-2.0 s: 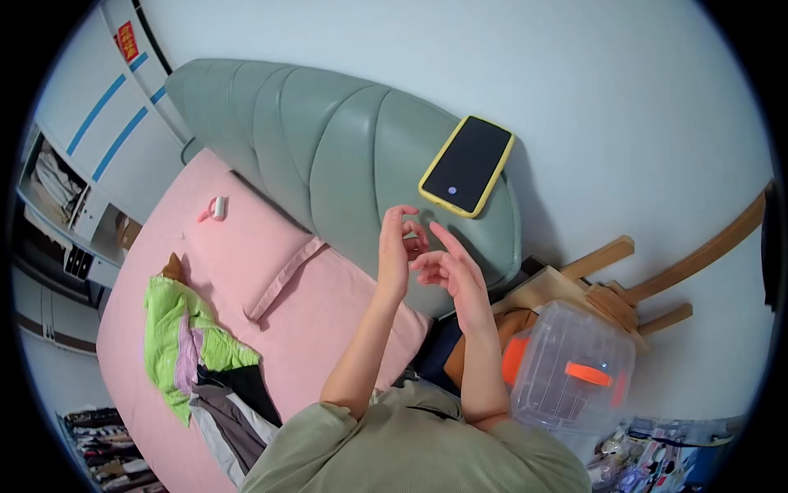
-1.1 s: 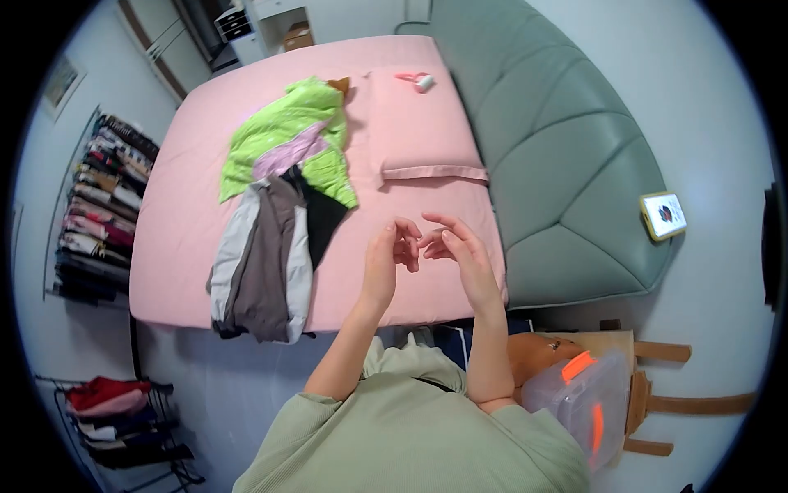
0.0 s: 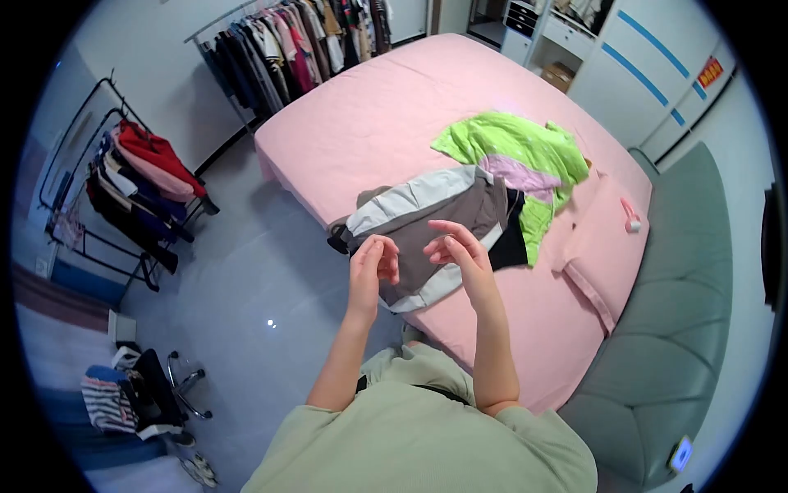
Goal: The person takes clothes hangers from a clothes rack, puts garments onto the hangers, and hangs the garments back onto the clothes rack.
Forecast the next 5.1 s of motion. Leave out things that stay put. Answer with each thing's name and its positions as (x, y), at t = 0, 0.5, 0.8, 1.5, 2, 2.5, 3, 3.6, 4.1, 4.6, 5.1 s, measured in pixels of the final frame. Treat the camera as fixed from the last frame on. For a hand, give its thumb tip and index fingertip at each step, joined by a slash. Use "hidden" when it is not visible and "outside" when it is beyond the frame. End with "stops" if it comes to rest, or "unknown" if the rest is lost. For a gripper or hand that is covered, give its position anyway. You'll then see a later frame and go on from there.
left hand: (379, 241)/(395, 252) (348, 216)/(364, 224) (284, 243)/(302, 246) (148, 282)/(158, 279) (118, 279)/(124, 276) (92, 249)/(97, 246) (77, 260)/(81, 257) (74, 254)/(75, 251) (70, 236)/(67, 234) stops
right hand: (448, 238)/(433, 225) (403, 192)/(384, 188) (335, 210)/(318, 210) (168, 246)/(164, 249) (130, 238)/(128, 241) (101, 219)/(100, 223) (80, 234)/(80, 237) (70, 232)/(71, 232) (65, 229)/(69, 221) (67, 225)/(67, 223) (63, 228)/(63, 224)

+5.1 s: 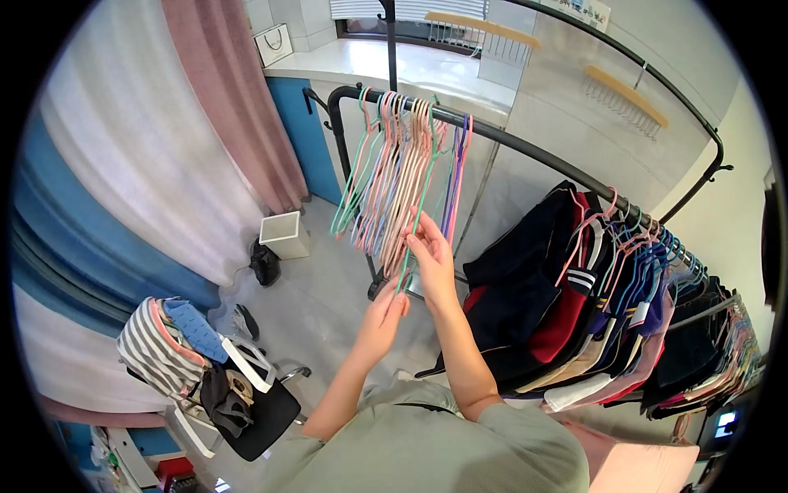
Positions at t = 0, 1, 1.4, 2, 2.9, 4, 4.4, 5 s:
green clothes hanger: (422, 201) (415, 345) (441, 410) outside outside hidden hidden hidden
left hand: (399, 296)/(405, 277) (380, 464)/(394, 451) outside/(404, 485) outside unknown
right hand: (407, 239)/(412, 209) (378, 397)/(386, 369) (430, 467)/(420, 465) outside unknown

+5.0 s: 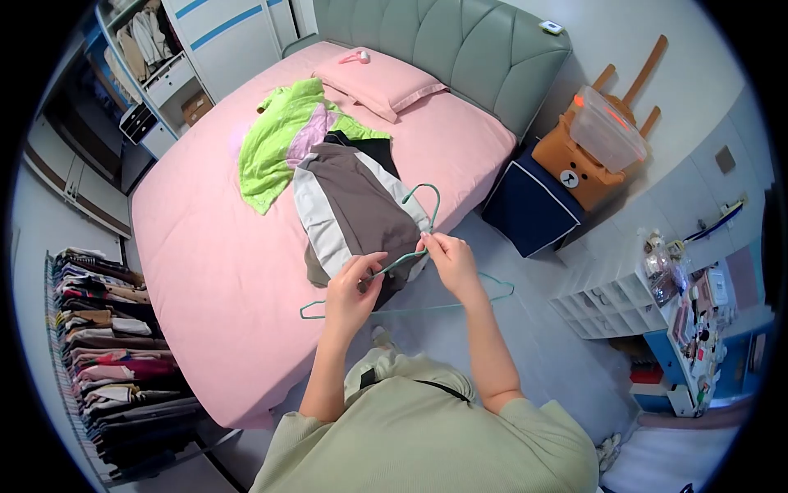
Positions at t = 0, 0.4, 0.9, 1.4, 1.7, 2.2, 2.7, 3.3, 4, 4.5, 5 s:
green clothes hanger: (411, 275) (382, 233) (365, 199) (380, 169) (386, 175) (377, 181) (366, 200) (416, 213) (486, 201) (554, 187) (534, 170)
gray-brown and white sweatshirt: (357, 212) (357, 212) (357, 212) (357, 212) (357, 212) (342, 207) (334, 193) (366, 192) (449, 201) (482, 183) (481, 169)
left hand: (380, 279)/(383, 256) (352, 237)/(357, 216) (341, 201)/(343, 194) (361, 172)/(360, 167) (367, 175)/(366, 171) (361, 174)/(347, 176) (347, 170)/(345, 163) (382, 187)/(375, 174) (511, 196)/(507, 175) (504, 136)/(494, 123) (489, 122)/(484, 114)
right hand: (426, 235)/(424, 251) (394, 200)/(393, 217) (368, 174)/(365, 181) (379, 159)/(379, 159) (381, 170)/(384, 166) (360, 177)/(364, 177) (350, 201)/(356, 202) (415, 196)/(413, 181) (479, 172)/(475, 153) (535, 152)/(533, 139) (533, 142)/(533, 138)

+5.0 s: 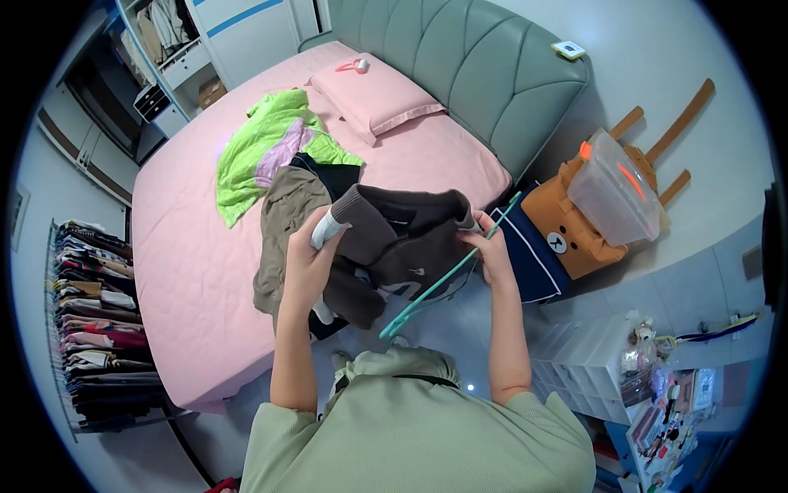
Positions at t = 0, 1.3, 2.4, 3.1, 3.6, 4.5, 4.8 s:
green clothes hanger: (448, 271) (494, 162) (442, 168) (352, 248) (356, 239) (355, 255) (360, 255)
gray-brown and white sweatshirt: (394, 249) (351, 290) (341, 295) (330, 296) (328, 291) (325, 295) (327, 289)
left hand: (342, 228)/(343, 213) (331, 268)/(328, 256) (322, 272)/(320, 260) (282, 272)/(286, 257) (271, 278)/(277, 267) (259, 271)/(265, 264) (251, 261)/(256, 255)
right hand: (459, 230)/(463, 223) (512, 158)/(504, 185) (435, 148)/(440, 176) (365, 235)/(372, 261) (378, 234)/(390, 257) (385, 243)/(398, 263) (392, 244)/(401, 267)

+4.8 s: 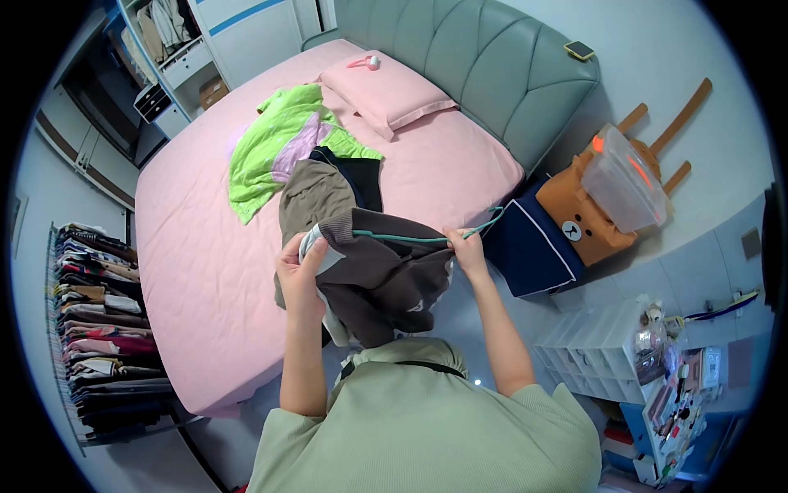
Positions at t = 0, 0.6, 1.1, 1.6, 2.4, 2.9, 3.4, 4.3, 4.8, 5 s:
green clothes hanger: (412, 239) (431, 236) (443, 243) (440, 245) (428, 270) (356, 367) outside outside outside outside
gray-brown and white sweatshirt: (382, 274) (391, 271) (399, 281) (415, 286) (426, 295) (371, 382) outside outside outside outside
left hand: (322, 240)/(325, 235) (318, 259)/(318, 244) (356, 277)/(360, 264) (381, 282)/(373, 267) (383, 314)/(375, 307) (331, 404)/(321, 398) outside outside outside outside
right hand: (445, 227)/(454, 249) (465, 222)/(471, 234) (442, 239)/(455, 238) (437, 246)/(460, 244) (446, 267)/(445, 263) (374, 361)/(372, 355) outside/(294, 491) outside outside outside

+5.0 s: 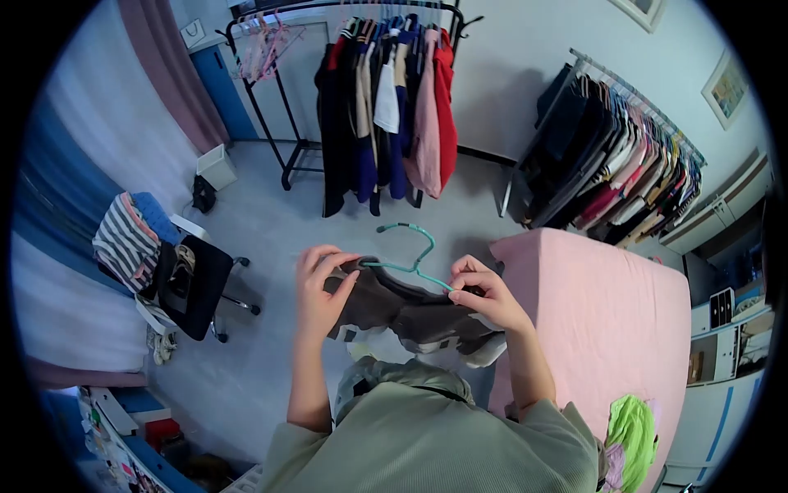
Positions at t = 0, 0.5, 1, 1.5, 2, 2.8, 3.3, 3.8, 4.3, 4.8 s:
green clothes hanger: (412, 271) (308, 176) (294, 129) (283, 101) (273, 77) (293, 35) (316, 12) (338, 20) stops
gray-brown and white sweatshirt: (406, 312) (315, 227) (303, 165) (296, 142) (284, 118) (301, 77) (315, 56) (332, 63) (332, 64) (325, 66)
left hand: (354, 274)/(353, 260) (292, 236)/(298, 225) (310, 181)/(305, 166) (296, 154)/(287, 135) (260, 129)/(265, 114) (280, 80)/(285, 67) (302, 53)/(304, 39) (316, 60)/(320, 46) (325, 58)/(322, 47) (302, 56)/(301, 45)
right hand: (452, 299)/(455, 298) (326, 193)/(323, 201) (294, 131)/(287, 132) (280, 101)/(276, 102) (262, 81)/(267, 80) (286, 35)/(289, 36) (311, 12)/(311, 13) (332, 22)/(332, 23) (330, 25)/(341, 21) (306, 30)/(317, 19)

